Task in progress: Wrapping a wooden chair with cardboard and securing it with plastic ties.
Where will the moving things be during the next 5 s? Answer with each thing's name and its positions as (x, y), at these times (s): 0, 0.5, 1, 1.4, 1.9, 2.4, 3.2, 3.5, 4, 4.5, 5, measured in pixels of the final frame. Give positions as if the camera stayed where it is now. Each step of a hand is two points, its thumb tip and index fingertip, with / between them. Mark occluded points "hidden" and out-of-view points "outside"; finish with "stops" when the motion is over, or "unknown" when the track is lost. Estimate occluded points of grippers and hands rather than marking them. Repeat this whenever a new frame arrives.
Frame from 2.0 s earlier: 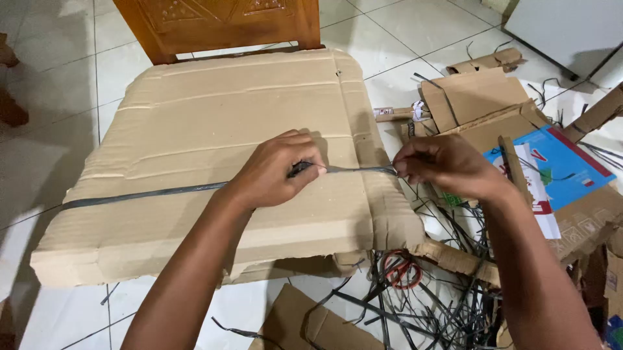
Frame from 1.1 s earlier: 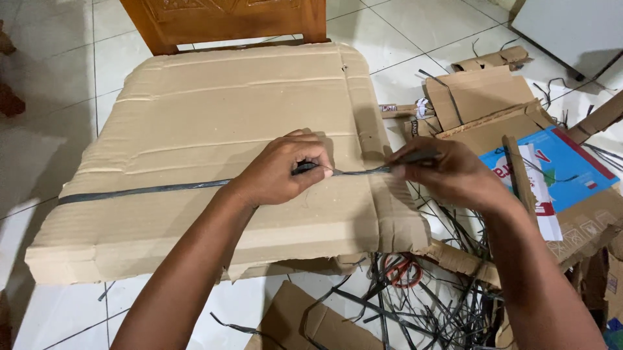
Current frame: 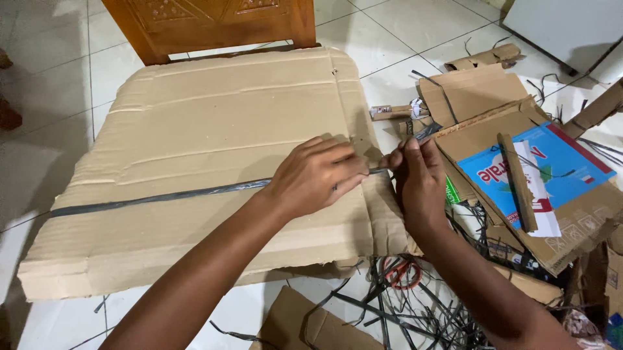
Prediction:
dark gray plastic tie: (224, 189) (225, 193) (231, 190) (242, 190) (245, 186) (232, 191) (233, 189) (237, 189) (239, 188) (233, 190) (226, 191)
left hand: (365, 172)/(358, 168) (345, 168)/(334, 175) (358, 162)/(356, 164) (393, 132)/(393, 147) (396, 137)/(395, 153) (397, 131)/(393, 149) (396, 130)/(392, 151) (395, 130)/(387, 150) (394, 130)/(387, 150) (388, 129)/(385, 148) (368, 176)/(361, 174)
right hand: (415, 142)/(404, 146) (425, 139)/(418, 145) (411, 139)/(409, 146) (409, 140)/(403, 150) (410, 143)/(404, 155) (399, 180)/(400, 176) (416, 157)/(400, 164) (423, 146)/(431, 171) (407, 160)/(418, 185) (405, 158)/(409, 189) (404, 161)/(414, 186)

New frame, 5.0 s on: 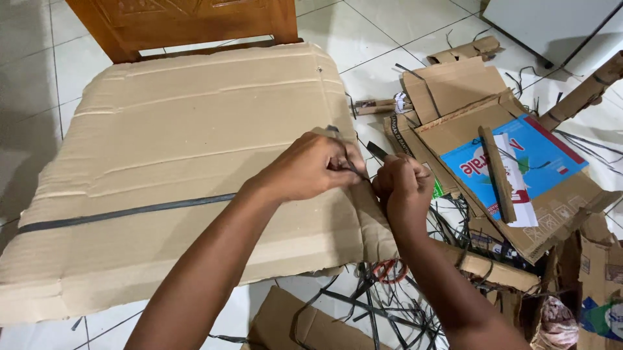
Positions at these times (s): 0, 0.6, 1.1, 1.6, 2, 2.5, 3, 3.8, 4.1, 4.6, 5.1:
left hand: (356, 180)/(348, 178) (367, 177)/(355, 175) (368, 180)/(351, 179) (370, 179)/(352, 182) (371, 178)/(359, 180) (369, 176)/(365, 178) (364, 179)/(361, 175) (366, 172)/(360, 174) (361, 172)/(353, 174) (365, 179)/(357, 178) (374, 185)/(361, 186)
right hand: (392, 163)/(403, 189) (409, 157)/(409, 172) (381, 193)/(380, 190) (382, 176)/(373, 180) (381, 175)/(377, 175) (384, 171)/(387, 169) (378, 178)/(376, 179) (385, 172)/(380, 180) (389, 183)/(392, 189) (409, 178)/(406, 194) (411, 143)/(405, 163)

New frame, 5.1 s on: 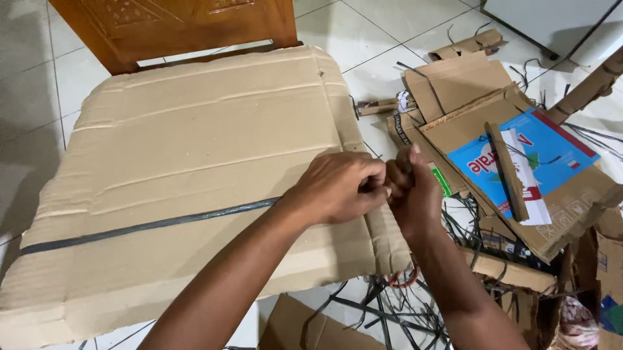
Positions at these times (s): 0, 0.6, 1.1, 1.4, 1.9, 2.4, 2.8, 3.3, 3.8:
dark gray plastic tie: (214, 214) (216, 210) (212, 199) stops
large creased brown cardboard sheet: (209, 180) (209, 180) (188, 179) (194, 181) (191, 174) (193, 177) (198, 171) (194, 167) (198, 173)
left hand: (379, 191)/(366, 192) (375, 191)/(364, 186) (276, 287)/(261, 206) (261, 278)/(236, 217) (253, 259)/(237, 226) (222, 245)/(232, 227) (223, 245)/(230, 226) (229, 247)/(226, 226) (123, 263)/(132, 247)
right hand: (416, 146)/(411, 167) (405, 141)/(409, 176) (322, 264)/(314, 226) (297, 275)/(277, 227) (291, 252)/(277, 225) (287, 253)/(282, 231) (288, 239)/(254, 218) (280, 238)/(245, 218) (281, 244)/(250, 221)

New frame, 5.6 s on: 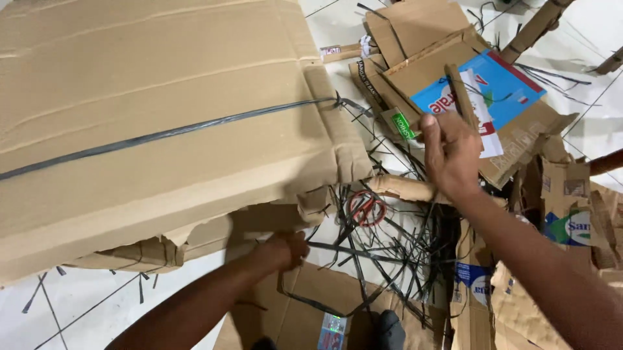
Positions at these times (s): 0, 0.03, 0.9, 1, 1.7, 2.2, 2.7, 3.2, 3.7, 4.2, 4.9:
dark gray plastic tie: (346, 250) (345, 249) (326, 252) (324, 253) (255, 293) (232, 285) (231, 298) (228, 295) (171, 279) (186, 281) (188, 281)
left hand: (311, 258)/(305, 240) (310, 268)/(304, 241) (290, 284)/(297, 278) (294, 285)/(290, 279) (263, 332)/(267, 324) (160, 276)/(166, 274) (155, 290)/(164, 271) (150, 290)/(178, 294) (149, 298)/(158, 295) (49, 255)/(68, 252) (29, 233)/(43, 213)
right hand: (427, 119)/(414, 134) (426, 125)/(413, 138) (345, 267)/(347, 267) (337, 265)/(341, 263) (243, 264)/(235, 258) (199, 242)/(189, 239) (195, 259)/(186, 257) (205, 248)/(201, 243) (174, 279)/(161, 260) (133, 231)/(131, 240) (126, 236)/(129, 231)

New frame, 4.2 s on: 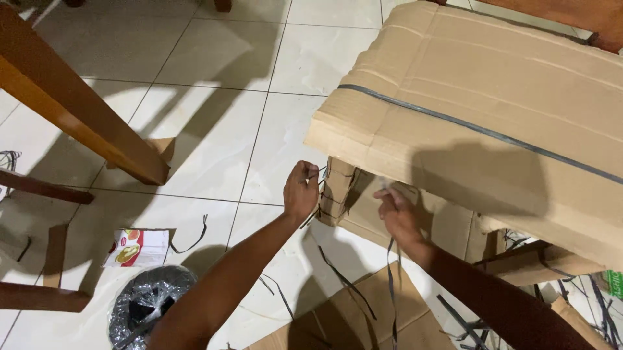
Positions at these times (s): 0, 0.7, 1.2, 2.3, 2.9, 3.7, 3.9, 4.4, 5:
dark gray plastic tie: (391, 255) (398, 257) (395, 230) (406, 204) (396, 205) outside outside outside (486, 68)
left hand: (317, 167)/(320, 172) (328, 147)/(337, 138) (314, 167)/(324, 173) (487, 232)/(460, 239) (498, 228)/(470, 240) (356, 190)/(361, 186) (287, 112)/(290, 118) outside outside
right hand: (384, 191)/(373, 195) (376, 191)/(370, 187) (412, 282)/(410, 285) (589, 279)/(566, 275) (563, 271)/(567, 268) outside outside outside outside

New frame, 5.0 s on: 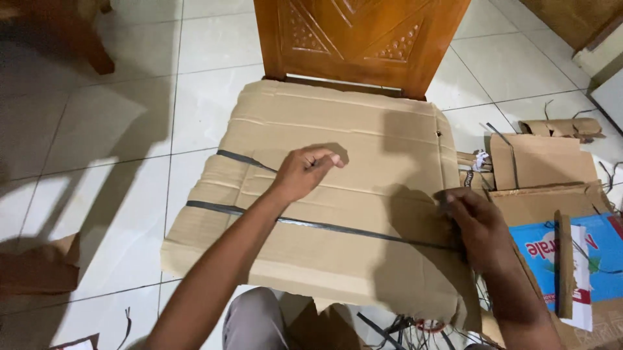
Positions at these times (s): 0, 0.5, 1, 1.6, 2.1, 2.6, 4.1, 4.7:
dark gray plastic tie: (248, 160) (254, 160) (255, 157) (370, 160) (362, 159) (361, 166) (355, 147) (351, 152)
left hand: (334, 159)/(339, 164) (342, 161)/(345, 159) (338, 159)/(339, 156) (287, 120)/(300, 116) (301, 121)/(313, 123) (297, 123)/(308, 124) (532, 159)/(527, 156) (475, 169)/(466, 172)
right hand: (452, 199)/(443, 198) (580, 147)/(576, 157) (573, 134)/(581, 133) (314, 140)/(311, 141) (311, 140)/(302, 136) (308, 137)/(295, 138) (488, 173)/(470, 180) (520, 163)/(496, 166)

